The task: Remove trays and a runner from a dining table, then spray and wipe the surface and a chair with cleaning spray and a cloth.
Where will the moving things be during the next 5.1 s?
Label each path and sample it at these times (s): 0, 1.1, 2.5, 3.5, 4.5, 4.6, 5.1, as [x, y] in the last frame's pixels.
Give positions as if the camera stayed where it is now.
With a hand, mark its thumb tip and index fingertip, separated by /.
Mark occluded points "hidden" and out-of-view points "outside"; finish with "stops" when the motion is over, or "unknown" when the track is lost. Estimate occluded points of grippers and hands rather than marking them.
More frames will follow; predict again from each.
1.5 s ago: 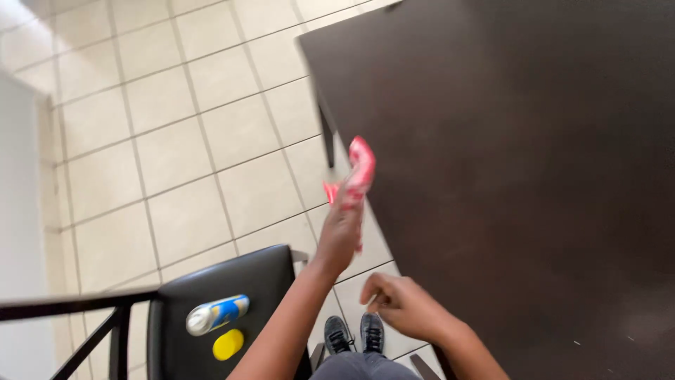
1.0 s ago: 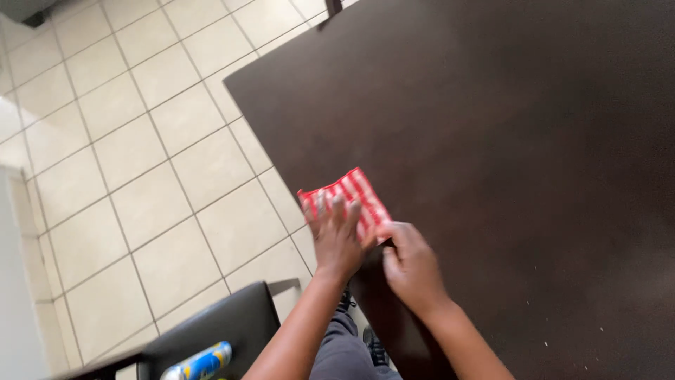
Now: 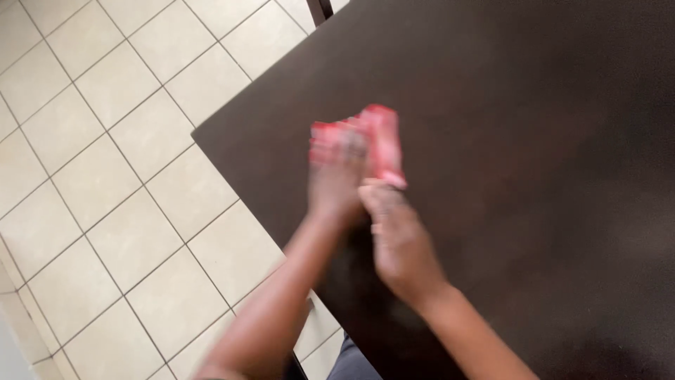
red and white striped cloth: [359, 150] [359, 163] [355, 55] [558, 77] [316, 201] [311, 171] [345, 235]
left hand: [374, 179]/[359, 130] [367, 202]/[368, 165] [205, 150]/[210, 122] [240, 126]/[249, 103] [267, 169]/[278, 148] [272, 177]/[282, 157] [280, 189]/[286, 169]
right hand: [379, 225]/[360, 194] [365, 194]/[353, 169] [347, 92]/[356, 58] [540, 77]/[556, 53] [295, 214]/[295, 179] [288, 186]/[286, 151] [326, 253]/[328, 218]

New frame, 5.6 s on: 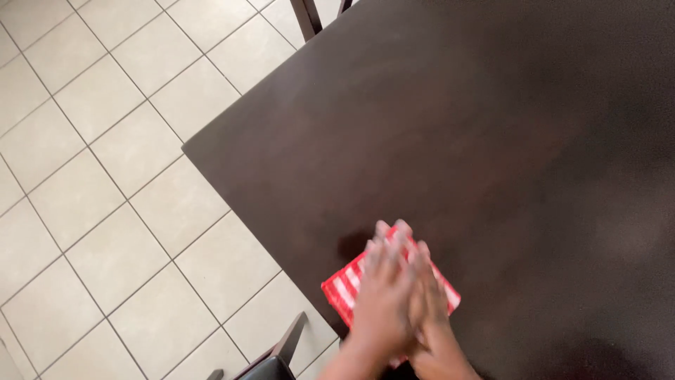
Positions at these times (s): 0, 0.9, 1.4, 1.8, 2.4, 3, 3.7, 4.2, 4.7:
red and white striped cloth: [390, 290] [355, 178] [318, 113] [265, 150] [401, 285] [475, 340] [453, 329] outside [491, 301]
left hand: [419, 283]/[418, 247] [371, 210]/[376, 194] [344, 135]/[350, 114] [285, 159]/[285, 126] [411, 334]/[430, 300] [489, 359]/[505, 335] [464, 335]/[469, 335] outside [506, 335]/[505, 306]
right hand: [392, 324]/[413, 262] [417, 234]/[401, 210] [426, 218]/[411, 196] [456, 210]/[443, 190] [550, 251]/[545, 237] [671, 366]/[665, 357] outside outside outside

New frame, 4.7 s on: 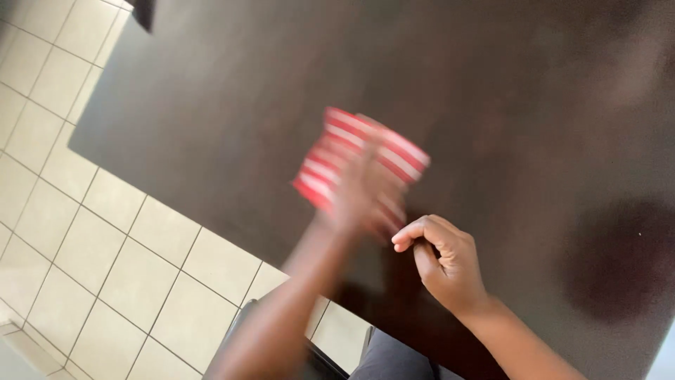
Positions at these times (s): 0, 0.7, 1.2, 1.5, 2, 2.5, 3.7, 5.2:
red and white striped cloth: [361, 171] [456, 175] [296, 116] [529, 206] [394, 221] [258, 270] [428, 279] [450, 276]
left hand: [382, 195]/[378, 171] [459, 193]/[460, 170] [308, 110]/[320, 101] [540, 214]/[562, 173] [423, 222]/[396, 199] [290, 261]/[260, 231] [456, 314]/[456, 271] [443, 260]/[387, 260]
right hand: [420, 241]/[402, 244] [438, 217]/[428, 213] [491, 222]/[477, 222] [569, 215]/[555, 211] [540, 248]/[529, 252] [475, 312]/[464, 323] [413, 335]/[399, 346] [407, 285]/[401, 300]

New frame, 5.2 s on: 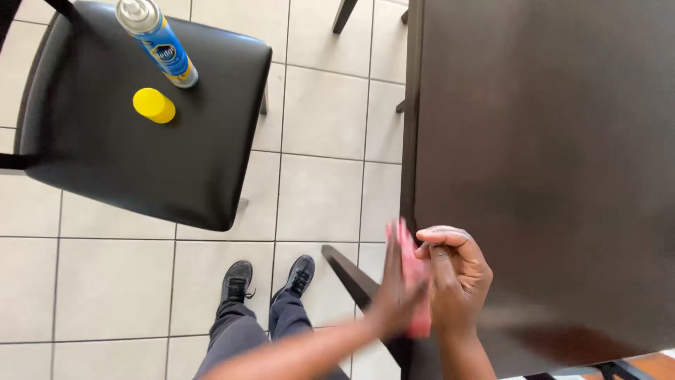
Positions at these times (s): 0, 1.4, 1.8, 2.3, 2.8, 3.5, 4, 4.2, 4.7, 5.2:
red and white striped cloth: [411, 277] outside outside [358, 18] [354, 259] [192, 171] [149, 118] [146, 119] [140, 116] [221, 192]
blue and yellow spray can: [160, 46] [160, 46] [160, 46] [160, 46] [160, 46] [160, 46] outside outside [208, 142] [249, 308]
left hand: [428, 266]/[398, 221] outside outside [372, 3]/outside [368, 250]/[343, 212] [159, 144]/[208, 149] [102, 103]/[145, 101] [99, 101]/[142, 99] [89, 95]/[130, 92] [173, 153]/[225, 156]
right hand: [436, 241]/[427, 239] outside outside [379, 31]/[369, 29] [380, 197]/[369, 193] [205, 97]/[207, 78] [189, 5]/outside outside [204, 134]/[228, 72] [219, 261]/[245, 199]

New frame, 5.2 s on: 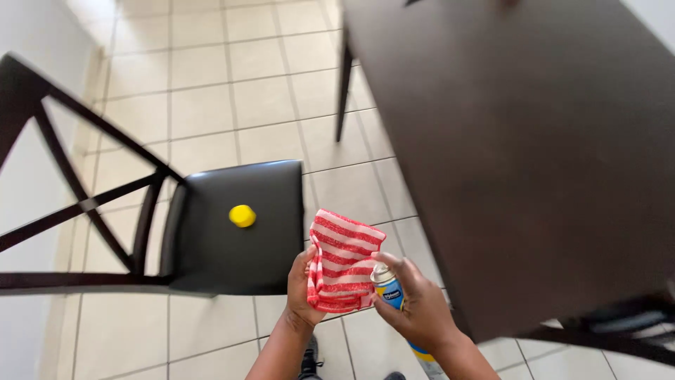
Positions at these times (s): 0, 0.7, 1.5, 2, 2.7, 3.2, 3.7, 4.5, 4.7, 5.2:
red and white striped cloth: [344, 262] [477, 322] [443, 265] [462, 300] [518, 239] [579, 258] [577, 247] [552, 250] [581, 233] [607, 262]
blue and yellow spray can: [403, 315] outside [570, 217] [537, 202] [545, 218] stops
left hand: [312, 246]/[339, 240] [445, 288]/[480, 290] [421, 256]/[426, 235] [461, 303]/[446, 285] [542, 236]/[532, 216] [596, 282]/[595, 253] [590, 258]/[578, 232] [574, 243]/[549, 225] [600, 241]/[584, 219] [617, 248]/[596, 237]
right hand: [368, 298]/[373, 254] outside/[514, 341] [542, 234]/[580, 176] [525, 231]/[546, 158] outside/[663, 265] outside outside outside outside outside

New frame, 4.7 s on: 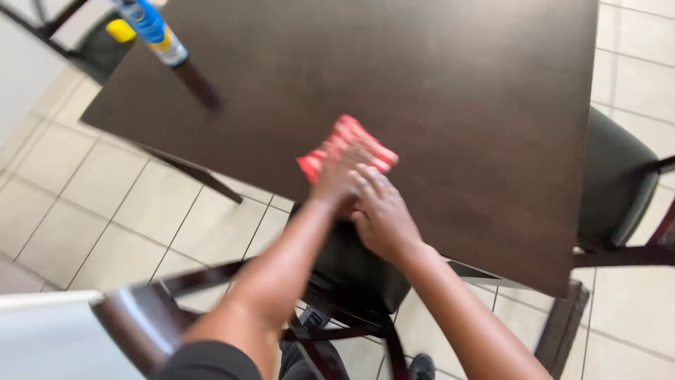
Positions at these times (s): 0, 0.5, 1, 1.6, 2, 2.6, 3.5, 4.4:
red and white striped cloth: [346, 158] [326, 181] [264, 157] [285, 204] [367, 237] [246, 148] [363, 187] [455, 300]
left hand: [364, 179]/[364, 151] [353, 180]/[334, 155] [289, 141]/[270, 126] [314, 183]/[290, 170] [384, 224]/[346, 236] [250, 135]/[213, 138] [370, 175]/[348, 174] [485, 293]/[455, 290]
right hand: [356, 218]/[354, 177] [379, 227]/[366, 191] [430, 192]/[406, 172] [441, 172]/[423, 168] [397, 230]/[377, 228] [352, 190]/[320, 196] [436, 176]/[414, 183] [491, 307]/[486, 315]

